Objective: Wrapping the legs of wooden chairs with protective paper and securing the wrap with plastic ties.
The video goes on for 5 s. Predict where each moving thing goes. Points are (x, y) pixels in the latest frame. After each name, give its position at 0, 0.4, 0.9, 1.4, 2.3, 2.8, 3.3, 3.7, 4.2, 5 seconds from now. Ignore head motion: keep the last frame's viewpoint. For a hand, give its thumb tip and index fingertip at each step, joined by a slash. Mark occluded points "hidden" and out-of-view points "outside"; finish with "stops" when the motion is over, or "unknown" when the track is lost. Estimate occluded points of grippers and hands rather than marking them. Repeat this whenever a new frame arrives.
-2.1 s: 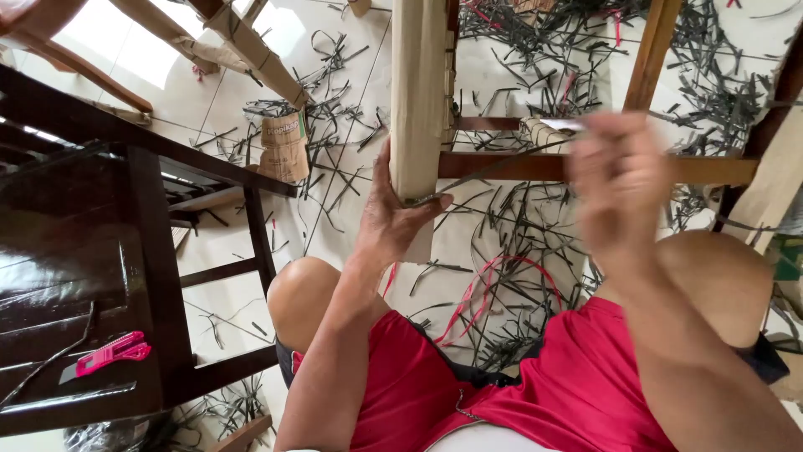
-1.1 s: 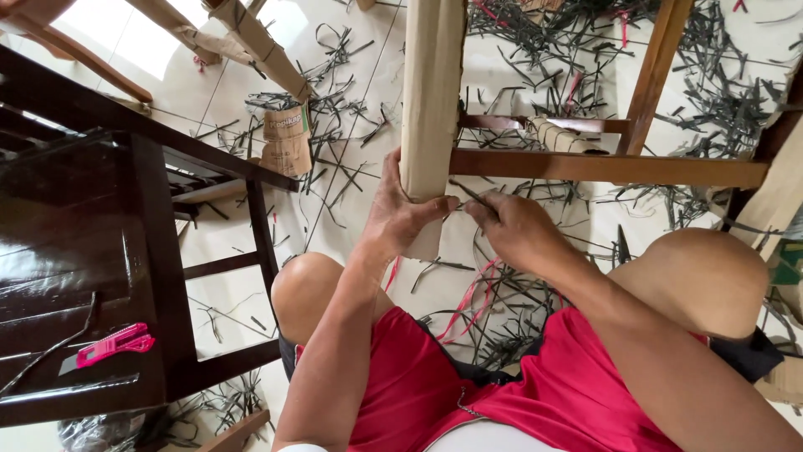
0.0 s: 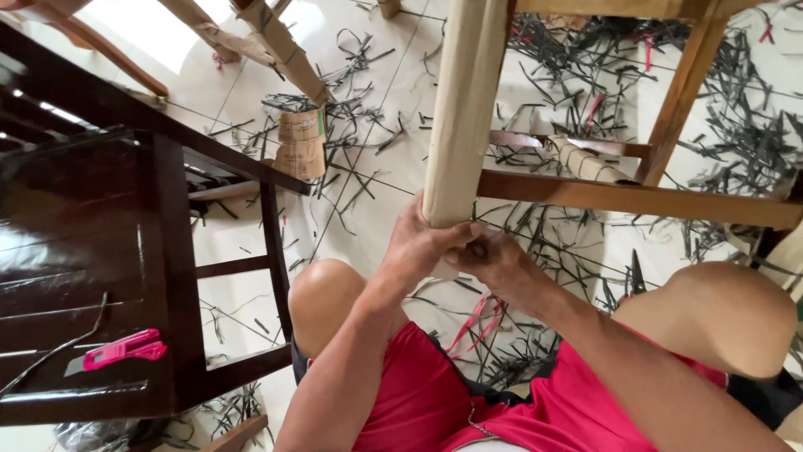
black plastic tie: (467, 241) (488, 221) hidden hidden (415, 186) (406, 185) (448, 213) (473, 210) (457, 224) (462, 246)
long brown cardboard wrap: (467, 113) (471, 129) (463, 135) (463, 132) (474, 135) (468, 127) (472, 118) stops
left hand: (483, 230)/(459, 207) (489, 212)/(452, 194) (437, 189)/(448, 208) (438, 180)/(451, 197) (409, 188)/(425, 194) (401, 189)/(415, 188) (447, 216)/(456, 224) (470, 208)/(470, 206) (468, 229)/(480, 204) (456, 214)/(479, 215)
right hand: (450, 260)/(451, 261) (497, 235)/(497, 242) (470, 206)/(471, 220) (474, 210)/(474, 212) (495, 209)/(489, 247) (460, 213)/(470, 223) (462, 211)/(475, 228) (485, 213)/(491, 230) (468, 225)/(463, 231) (488, 207)/(488, 210)

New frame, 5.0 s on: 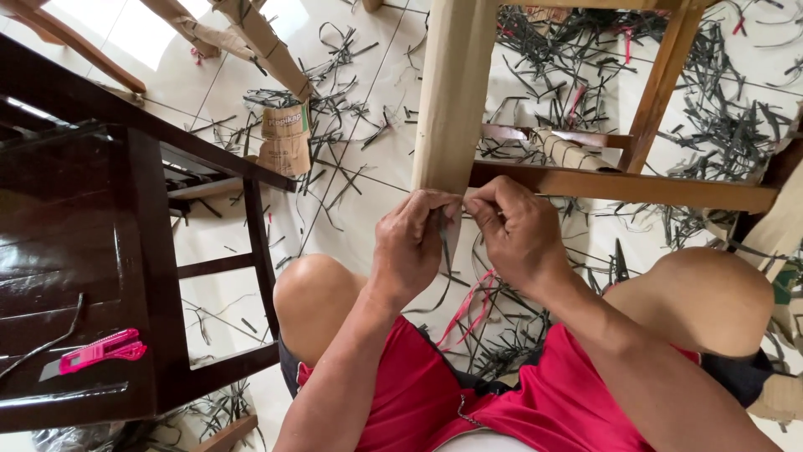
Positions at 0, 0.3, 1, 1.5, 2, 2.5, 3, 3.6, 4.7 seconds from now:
black plastic tie: (445, 239) (437, 233) (437, 238) (442, 235) (442, 233) (441, 235) (444, 232) (442, 232) (422, 206)
left hand: (438, 206)/(461, 207) (440, 212)/(453, 207) (445, 211)/(445, 209) (440, 208)/(449, 211) (442, 209)/(450, 210) (442, 211)/(450, 210) (446, 208)/(451, 208) (445, 208)/(450, 209) (392, 211)/(409, 206)
right hand: (471, 199)/(471, 202) (463, 218)/(466, 223) (453, 226)/(458, 205) (464, 204)/(470, 197) (468, 208)/(470, 197) (461, 211)/(474, 218) (467, 207)/(475, 205) (467, 202)/(471, 196) (474, 206)/(476, 214)

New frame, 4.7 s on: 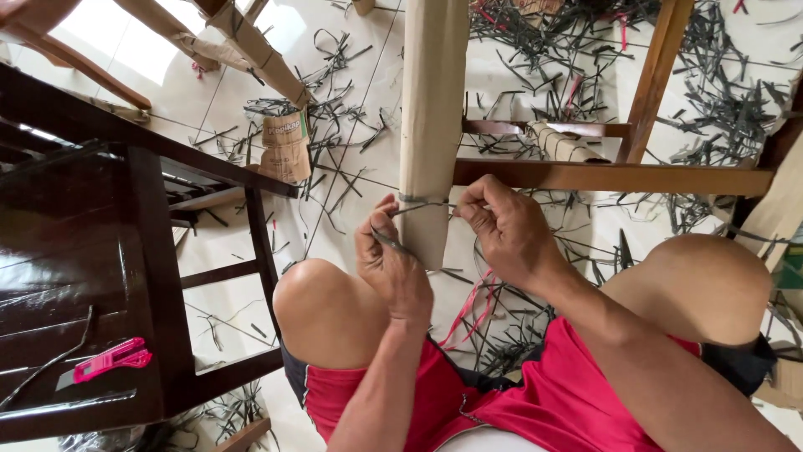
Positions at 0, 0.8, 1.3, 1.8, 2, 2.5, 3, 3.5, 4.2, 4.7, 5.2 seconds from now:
black plastic tie: (412, 207) (400, 209) (407, 207) (420, 206) (419, 226) (482, 189) (490, 195) (486, 194) (473, 213) (472, 214) (468, 209)
left hand: (381, 214)/(398, 208) (370, 197)/(387, 205) (374, 195)/(389, 208) (407, 203)/(420, 221) (417, 200)/(433, 211) (469, 158)/(470, 176) (470, 174)/(472, 191) (471, 171)/(482, 165) (448, 191)/(465, 187) (440, 183)/(450, 189) (437, 184)/(447, 187)
right hand: (463, 205)/(466, 213) (432, 210)/(436, 221) (443, 204)/(449, 222) (459, 203)/(464, 220) (459, 204)/(463, 220) (467, 217)/(465, 226) (467, 212)/(459, 211) (455, 203)/(448, 207) (460, 206)/(449, 203) (456, 210)/(455, 205) (459, 209)/(459, 223)

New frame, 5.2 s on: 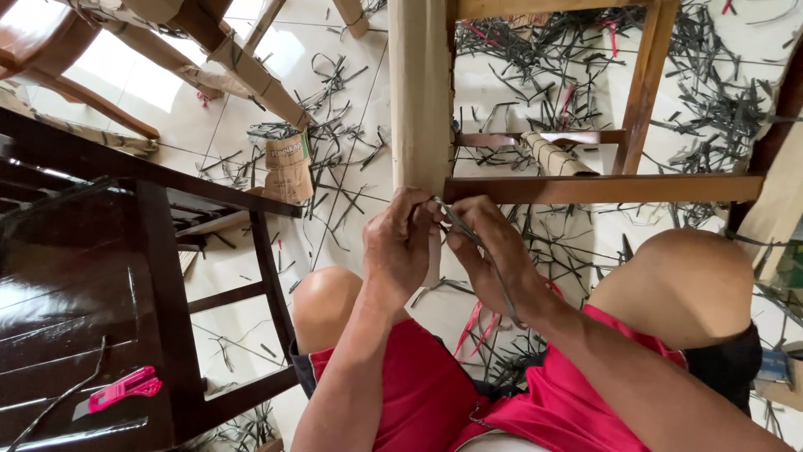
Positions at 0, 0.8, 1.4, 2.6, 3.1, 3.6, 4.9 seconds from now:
black plastic tie: (459, 226) (459, 234) (479, 220) (445, 212) (437, 211) (439, 221) (435, 218)
left hand: (427, 203)/(437, 206) (429, 215)/(445, 206) (449, 221)/(457, 217) (446, 219)/(443, 222) (435, 217)/(422, 199) (430, 232)/(419, 197) (429, 221)/(425, 205)
right hand: (450, 227)/(451, 240) (450, 235)/(450, 243) (467, 222)/(470, 229) (449, 227)/(451, 206) (443, 222)/(437, 212) (444, 218)/(443, 215) (443, 221)/(437, 219)

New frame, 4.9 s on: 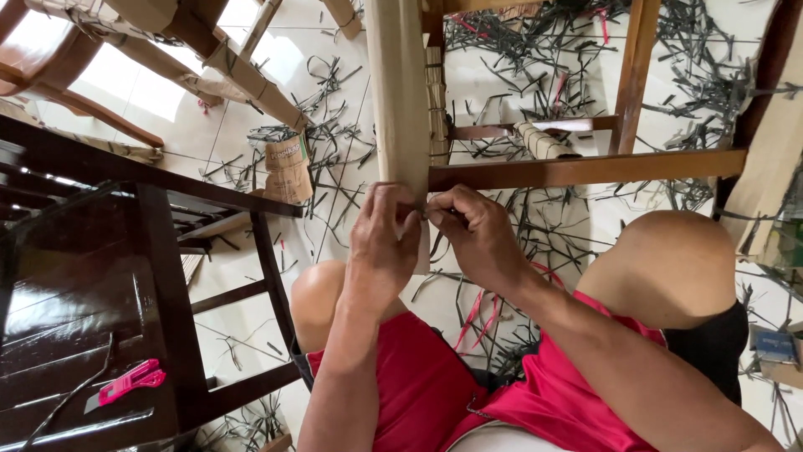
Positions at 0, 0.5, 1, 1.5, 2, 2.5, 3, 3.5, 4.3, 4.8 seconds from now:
black plastic tie: (424, 211) (425, 211) (421, 212) (419, 213) (430, 208) (461, 217) (463, 216) (474, 211) (456, 199) (452, 205)
red-handled scissors: hidden hidden hidden hidden hidden (698, 282) (698, 282) (698, 282) (656, 261) (603, 289)
left hand: (418, 215)/(413, 199) (426, 222)/(426, 215) (420, 215)/(422, 222) (413, 214)/(417, 218) (423, 210)/(432, 219) (488, 241)/(491, 241) (471, 229)/(461, 204) (473, 225)/(482, 200) (485, 219)/(493, 193) (480, 219)/(491, 195)
right hand: (433, 214)/(427, 212) (434, 206)/(428, 216) (432, 204)/(430, 206) (449, 212)/(442, 218) (457, 213)/(446, 198) (468, 225)/(460, 243) (494, 263)/(475, 239) (588, 279)/(589, 271) (635, 283)/(662, 270) (571, 302)/(560, 288)

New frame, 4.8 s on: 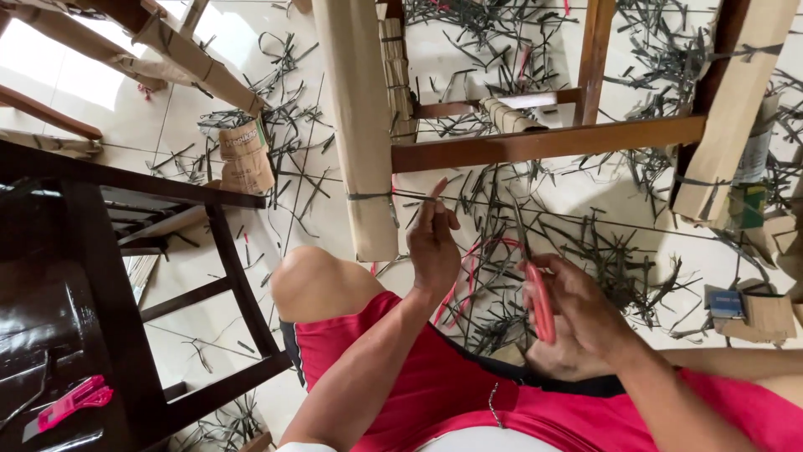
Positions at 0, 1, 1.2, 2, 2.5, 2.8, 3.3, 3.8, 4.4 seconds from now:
black plastic tie: (397, 193) (377, 198) (372, 194) stops
red-handled scissors: (533, 279) (403, 276) (399, 274) (514, 245) (505, 299) stops
long brown cardboard wrap: (356, 107) (356, 107) (356, 107) (356, 107) (356, 107) (356, 107) (356, 107) (353, 82) (370, 90)
black plastic tie: hidden hidden hidden (473, 265) (488, 263) (469, 232) outside outside outside
left hand: (439, 206)/(449, 180) (472, 244)/(473, 217) (476, 246)/(473, 231) (464, 307)/(460, 311) (484, 288)/(487, 285) (481, 240)/(484, 239) (316, 29)/outside outside outside
right hand: (532, 284)/(522, 270) (420, 258)/(403, 259) (409, 257)/(400, 259) (501, 235)/(500, 260) (504, 265)/(505, 268) (491, 220)/(462, 246) (559, 25)/(536, 55) outside/(434, 21) outside

